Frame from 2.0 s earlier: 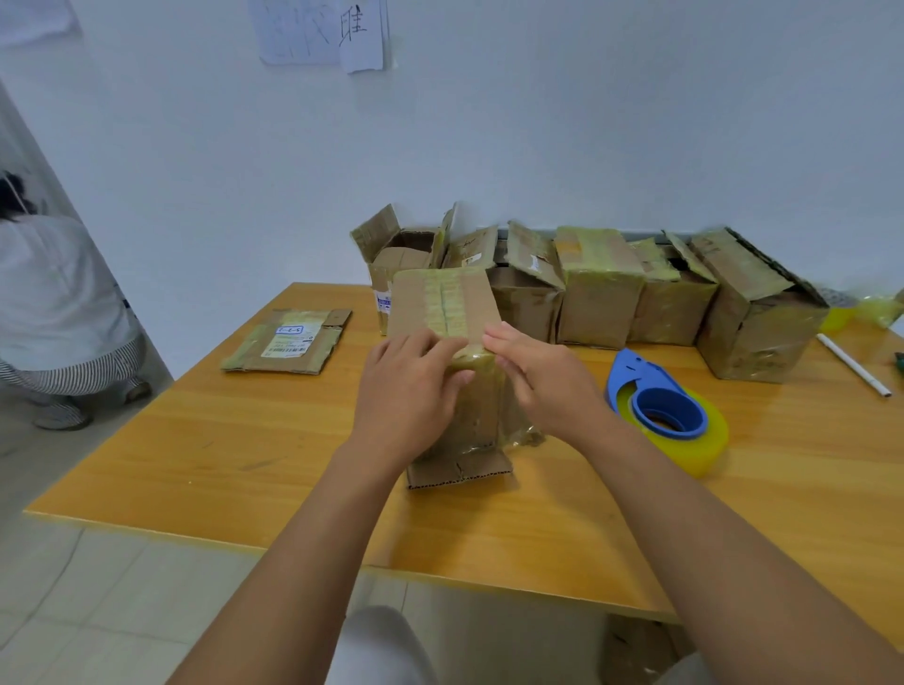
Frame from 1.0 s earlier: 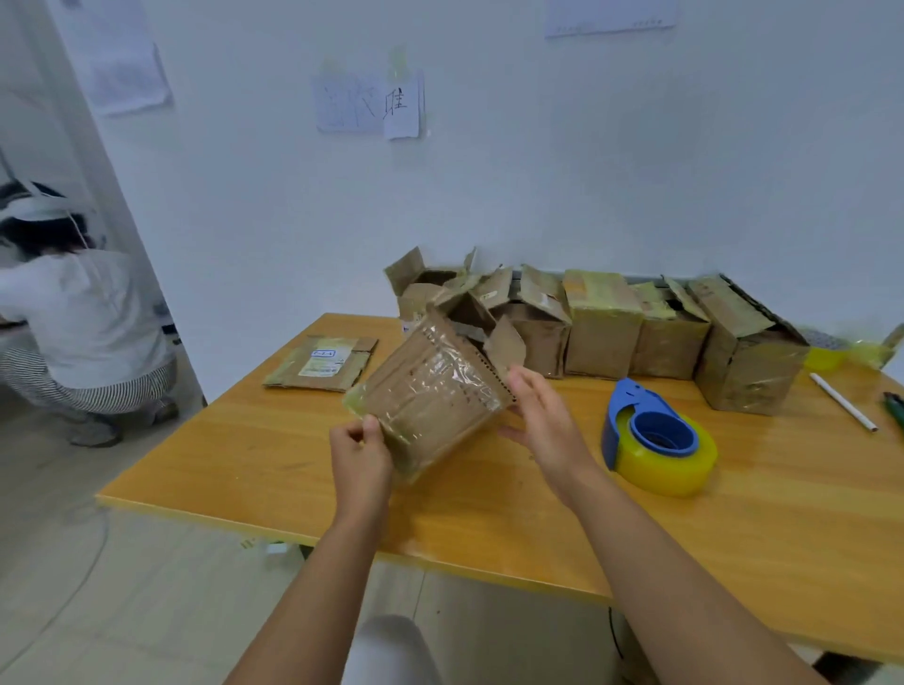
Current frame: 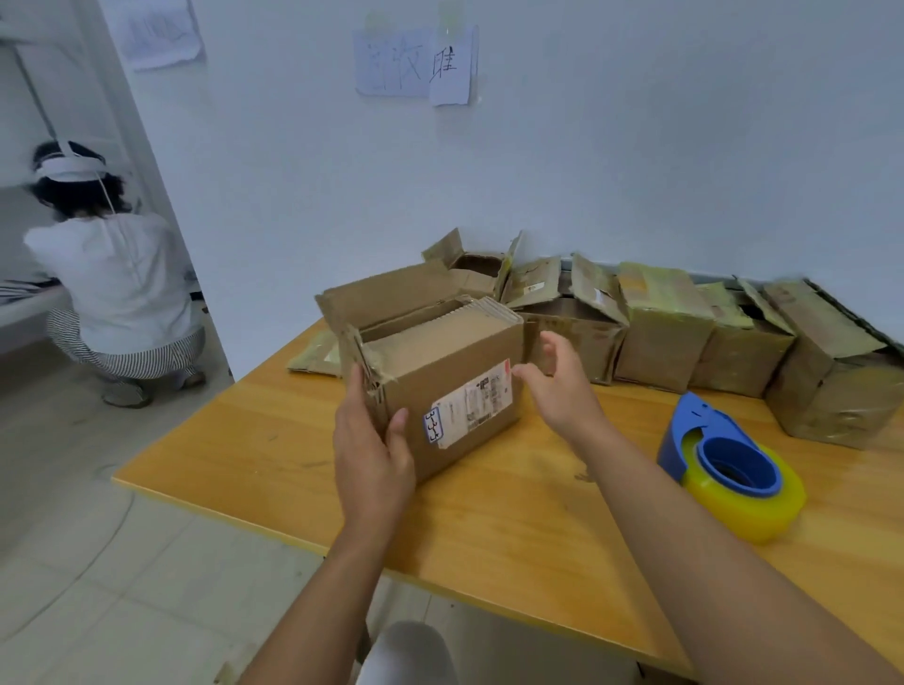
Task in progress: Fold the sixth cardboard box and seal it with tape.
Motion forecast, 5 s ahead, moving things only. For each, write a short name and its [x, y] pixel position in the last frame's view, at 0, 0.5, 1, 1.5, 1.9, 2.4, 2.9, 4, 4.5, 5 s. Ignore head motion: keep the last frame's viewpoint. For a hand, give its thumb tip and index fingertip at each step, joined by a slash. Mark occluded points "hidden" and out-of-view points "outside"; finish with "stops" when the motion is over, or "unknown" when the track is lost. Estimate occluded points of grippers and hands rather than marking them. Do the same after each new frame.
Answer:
cardboard box with red-edged white label: [435, 370] [454, 391] [448, 367] [459, 344] [458, 347] [465, 348] [463, 348] [451, 376] [484, 361] [484, 361]
left hand: [398, 409]/[350, 365] [382, 386]/[346, 336] [493, 426]/[451, 386] [473, 400]/[471, 364] [456, 387]/[465, 374] [448, 394]/[446, 399] [441, 405]/[441, 411] [429, 464]/[399, 409] [382, 439]/[385, 408] [309, 391]/[299, 358]
right hand: [517, 361]/[541, 330] [534, 423]/[540, 382] [531, 403]/[536, 368] [526, 394]/[512, 360] [539, 381]/[528, 343] [543, 386]/[529, 369] [538, 392]/[529, 354] [464, 442]/[506, 387] [416, 437]/[417, 415] [319, 437]/[331, 411]

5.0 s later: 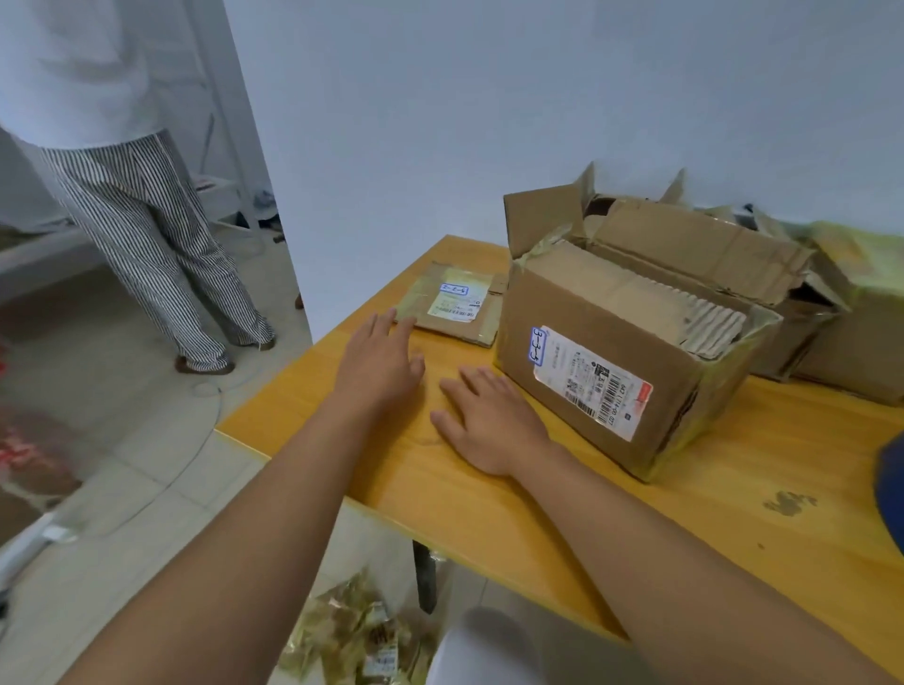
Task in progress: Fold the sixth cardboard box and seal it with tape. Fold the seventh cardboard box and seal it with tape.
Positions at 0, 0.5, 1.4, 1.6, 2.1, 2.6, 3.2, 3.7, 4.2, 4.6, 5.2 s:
cardboard box with red-edged white label: [629, 339] [629, 339] [629, 339] [629, 339] [629, 339] [629, 339] [562, 315] [485, 284] [449, 251] [449, 246] [480, 284]
small cardboard box labelled 3-2-2: [452, 302] [430, 311] [407, 447] [416, 476] [638, 538] [673, 560] stops
left hand: [418, 351]/[406, 310] [423, 348]/[415, 341] [392, 471]/[358, 424] [407, 512]/[389, 437] [688, 614]/[647, 496] [737, 474]/[698, 377] [567, 366]/[530, 301] [531, 372]/[483, 293] [492, 322]/[446, 259] [504, 298]/[416, 238] [511, 349]/[427, 262]
right hand: [434, 409]/[440, 377] [437, 406]/[443, 382] [450, 448]/[447, 403] [459, 534]/[461, 467] [718, 618]/[706, 548] [777, 406]/[781, 358] [632, 350]/[668, 317] [534, 416]/[548, 344] [535, 410]/[545, 376] [511, 392]/[528, 355] [512, 372]/[532, 300]

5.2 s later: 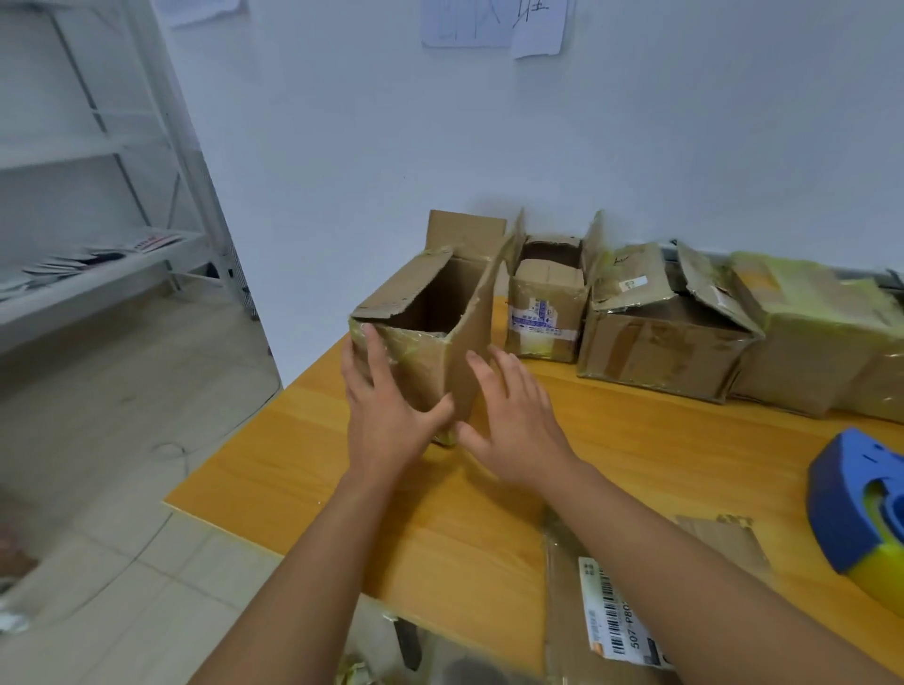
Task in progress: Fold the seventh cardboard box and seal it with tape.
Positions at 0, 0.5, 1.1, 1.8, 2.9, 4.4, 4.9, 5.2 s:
cardboard box with red-edged white label: [428, 332] [421, 335] [436, 329] [381, 326] [465, 271] [524, 294] stops
small cardboard box labelled 3-2-2: [636, 600] [636, 600] [636, 600] [636, 600] [636, 600] [613, 493] [637, 472] [649, 478]
left hand: [454, 396]/[366, 321] [436, 393]/[350, 320] [458, 393]/[372, 315] [417, 378]/[321, 325] [497, 323]/[429, 276] [622, 497]/[563, 408] [665, 527]/[587, 425] [689, 547]/[610, 439]
right hand: [456, 418]/[470, 348] [462, 388]/[477, 332] [504, 327]/[520, 273] [497, 336]/[522, 280] [478, 414]/[484, 386] [705, 557]/[751, 490] [724, 543]/[837, 466] [735, 554]/[809, 465]

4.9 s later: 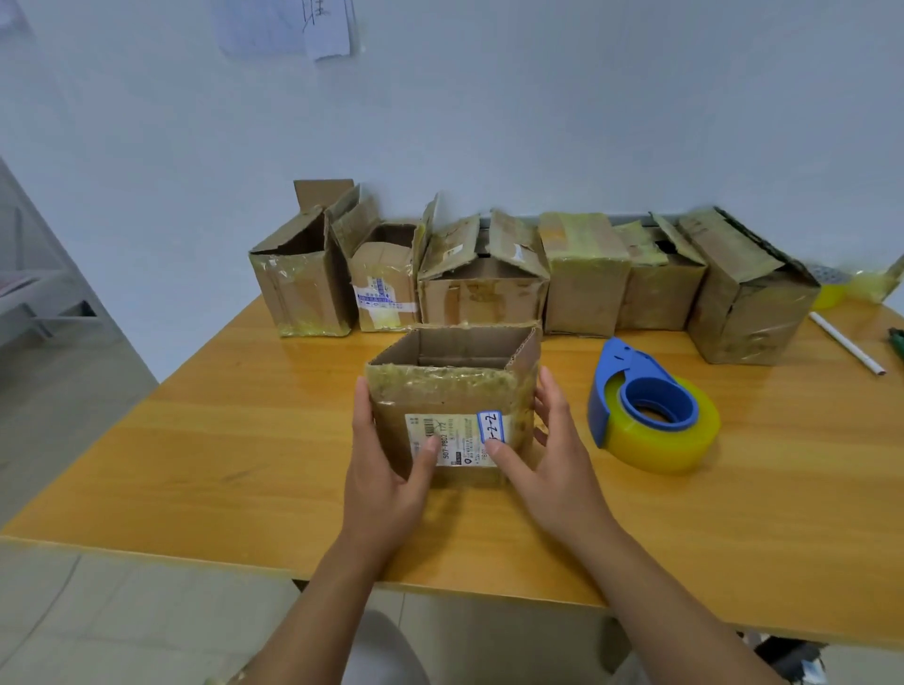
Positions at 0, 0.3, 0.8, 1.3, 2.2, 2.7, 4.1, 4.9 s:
small cardboard box labelled 3-2-2: [455, 407] [462, 408] [464, 409] [465, 410] [463, 419] [459, 418] [469, 428] [476, 426]
blue tape dispenser with yellow tape roll: [653, 410] [653, 410] [653, 410] [653, 410] [653, 410] [653, 410] [653, 410] [578, 348]
left hand: [436, 437]/[359, 368] [452, 447]/[384, 376] [435, 424]/[402, 366] [420, 390]/[421, 371] [427, 380]/[424, 337] [421, 375]/[421, 350] [478, 402]/[453, 361] [478, 407]/[451, 367]
right hand: [485, 439]/[545, 362] [477, 442]/[522, 365] [491, 430]/[512, 362] [512, 387]/[502, 365] [503, 380]/[507, 349] [488, 390]/[499, 352] [481, 421]/[500, 367] [588, 368]/[595, 320]

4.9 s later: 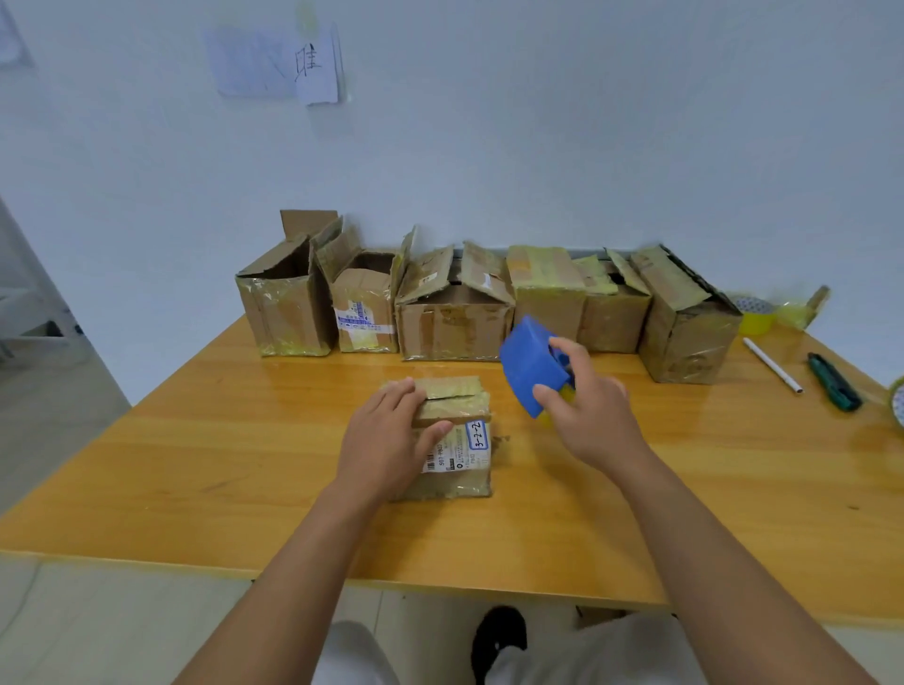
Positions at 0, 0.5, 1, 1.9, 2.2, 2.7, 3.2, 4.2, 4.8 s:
blue tape dispenser with yellow tape roll: [538, 367] [452, 346] [443, 349] [442, 346] [436, 350] [427, 343] [441, 355] [503, 350] [495, 353]
left hand: [447, 419]/[423, 383] [432, 428]/[410, 399] [431, 426]/[409, 387] [382, 357]/[386, 364] [375, 379]/[377, 379] [361, 380]/[359, 378] [365, 373]/[381, 379] [380, 383]/[386, 392] [378, 380]/[381, 386]
right hand: [541, 382]/[548, 341] [496, 325]/[471, 304] [462, 332]/[469, 300] [464, 326]/[460, 299] [446, 321]/[439, 294] [435, 312]/[427, 288] [461, 318]/[452, 299] [519, 316]/[512, 296] [510, 316]/[504, 299]

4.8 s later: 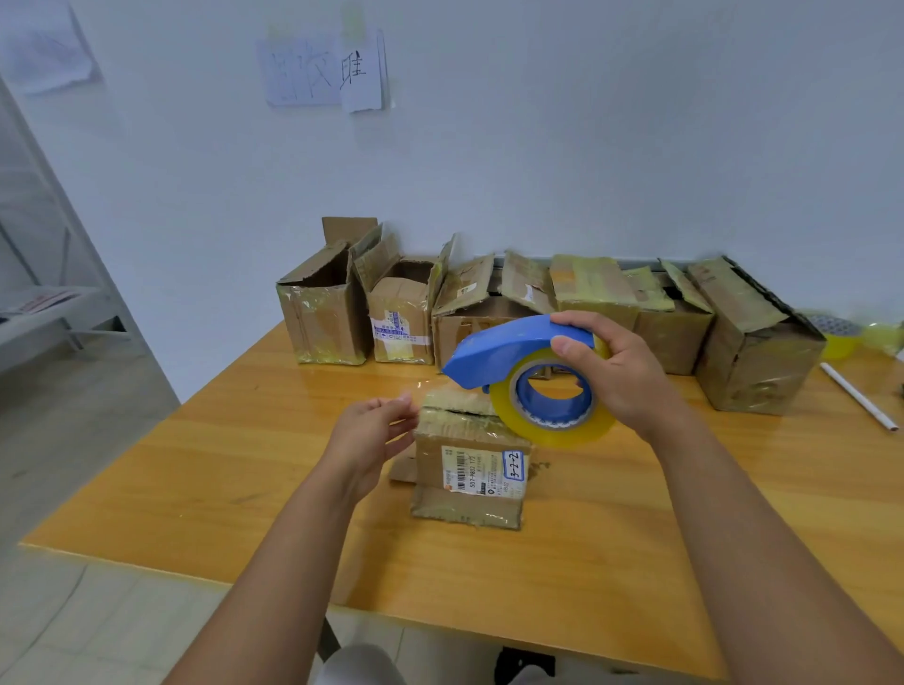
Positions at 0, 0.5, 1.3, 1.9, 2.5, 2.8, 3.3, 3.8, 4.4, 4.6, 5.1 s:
small cardboard box labelled 3-2-2: [470, 462] [469, 464] [471, 459] [469, 460] [474, 460] [476, 458] [470, 455] [472, 451] [458, 440] [449, 430] [440, 418]
blue tape dispenser with yellow tape roll: [538, 380] [528, 379] [538, 381] [528, 380] [562, 405] [567, 411] [560, 409] [595, 448] [574, 445] [601, 455] [588, 460]
left hand: [411, 399]/[414, 405] [418, 413]/[417, 424] [463, 426]/[429, 386] [469, 417]/[441, 365] [461, 423]/[447, 384] [471, 426]/[462, 395] [519, 457]/[474, 401] [513, 455]/[480, 408] [502, 441]/[493, 401] [485, 430]/[476, 393] [460, 418]/[472, 387]
right hand: [555, 338]/[549, 319] [540, 339]/[536, 319] [555, 337]/[551, 317] [547, 332]/[538, 318] [582, 367]/[571, 352] [593, 369]/[579, 353] [572, 365]/[569, 352] [622, 428]/[615, 399] [598, 439]/[599, 405] [624, 445]/[622, 413] [577, 433]/[573, 410]

